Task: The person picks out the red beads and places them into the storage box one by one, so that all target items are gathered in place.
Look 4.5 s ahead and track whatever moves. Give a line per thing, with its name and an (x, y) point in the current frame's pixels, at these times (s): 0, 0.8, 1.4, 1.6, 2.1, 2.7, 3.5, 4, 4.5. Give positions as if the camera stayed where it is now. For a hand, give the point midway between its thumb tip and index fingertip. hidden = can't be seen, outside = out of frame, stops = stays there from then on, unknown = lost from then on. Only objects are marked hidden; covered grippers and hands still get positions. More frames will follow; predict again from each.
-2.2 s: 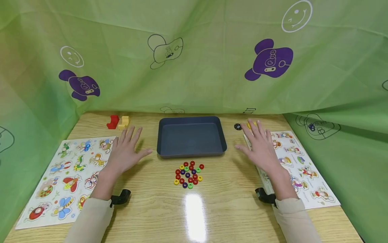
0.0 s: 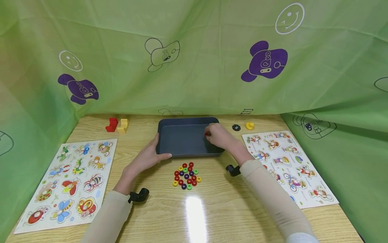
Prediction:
red bead: (191, 164) (191, 164) (191, 164) (191, 164) (190, 164) (199, 128) stops
right hand: (209, 137) (206, 129) (195, 157) (194, 165) (195, 166) (202, 129) (203, 129) (196, 154) (190, 171)

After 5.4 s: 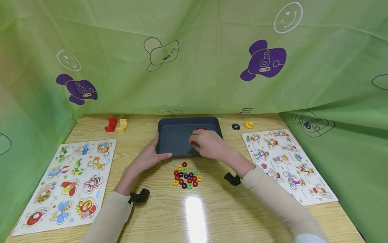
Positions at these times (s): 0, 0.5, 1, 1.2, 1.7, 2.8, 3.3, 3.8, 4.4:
red bead: (193, 143) (193, 126) (193, 129) stops
red bead: (184, 165) (184, 165) (184, 165) (184, 165) (184, 165) (185, 163) (187, 129) stops
right hand: (195, 146) (196, 128) (197, 129) (197, 130) (193, 152) (187, 166) (189, 132) (191, 127) (193, 132)

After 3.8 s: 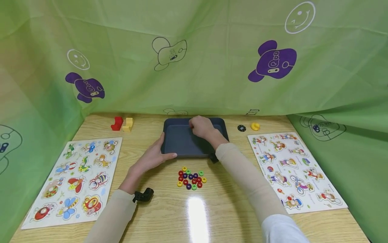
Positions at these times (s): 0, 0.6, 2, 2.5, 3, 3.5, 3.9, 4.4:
red bead: (199, 180) (199, 180) hidden (194, 136) (187, 127) stops
right hand: (196, 128) (199, 132) (199, 174) (195, 139) (192, 129) (191, 130) (193, 144) (199, 179)

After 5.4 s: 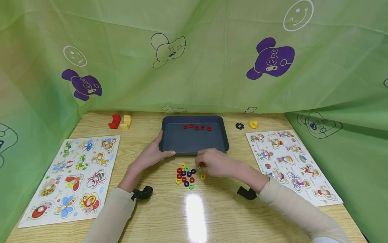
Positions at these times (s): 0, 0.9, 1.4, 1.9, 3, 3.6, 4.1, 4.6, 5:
red bead: (203, 165) (213, 129) stops
red bead: (192, 180) (192, 180) (192, 180) (192, 180) (187, 148) (182, 126) stops
right hand: (203, 169) (216, 129) (209, 136) (196, 177) (190, 153) (184, 127) (183, 126) (186, 140) (186, 167)

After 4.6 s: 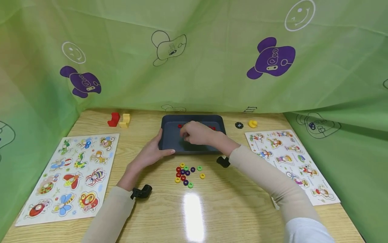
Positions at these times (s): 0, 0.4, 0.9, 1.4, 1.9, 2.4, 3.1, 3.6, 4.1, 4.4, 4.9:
red bead: (183, 178) (183, 178) (184, 168) (184, 159) (183, 130) (175, 125) (175, 127) stops
red bead: (178, 175) (178, 175) (178, 175) (178, 175) (178, 175) (178, 175) (178, 175) (178, 175) (179, 173) (178, 173) (179, 155)
right hand: (185, 139) (186, 166) (184, 182) (186, 164) (185, 133) (178, 126) (178, 128) (185, 150) (181, 174) (180, 176) (181, 172)

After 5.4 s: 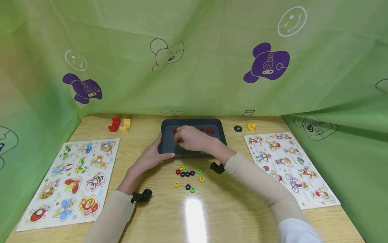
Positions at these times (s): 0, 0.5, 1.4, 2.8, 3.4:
red bead: (179, 140) (170, 128) (170, 133) stops
red bead: (178, 171) (178, 171) (178, 171) (182, 149) (189, 129)
right hand: (180, 144) (174, 131) (180, 149) (182, 154) (194, 131)

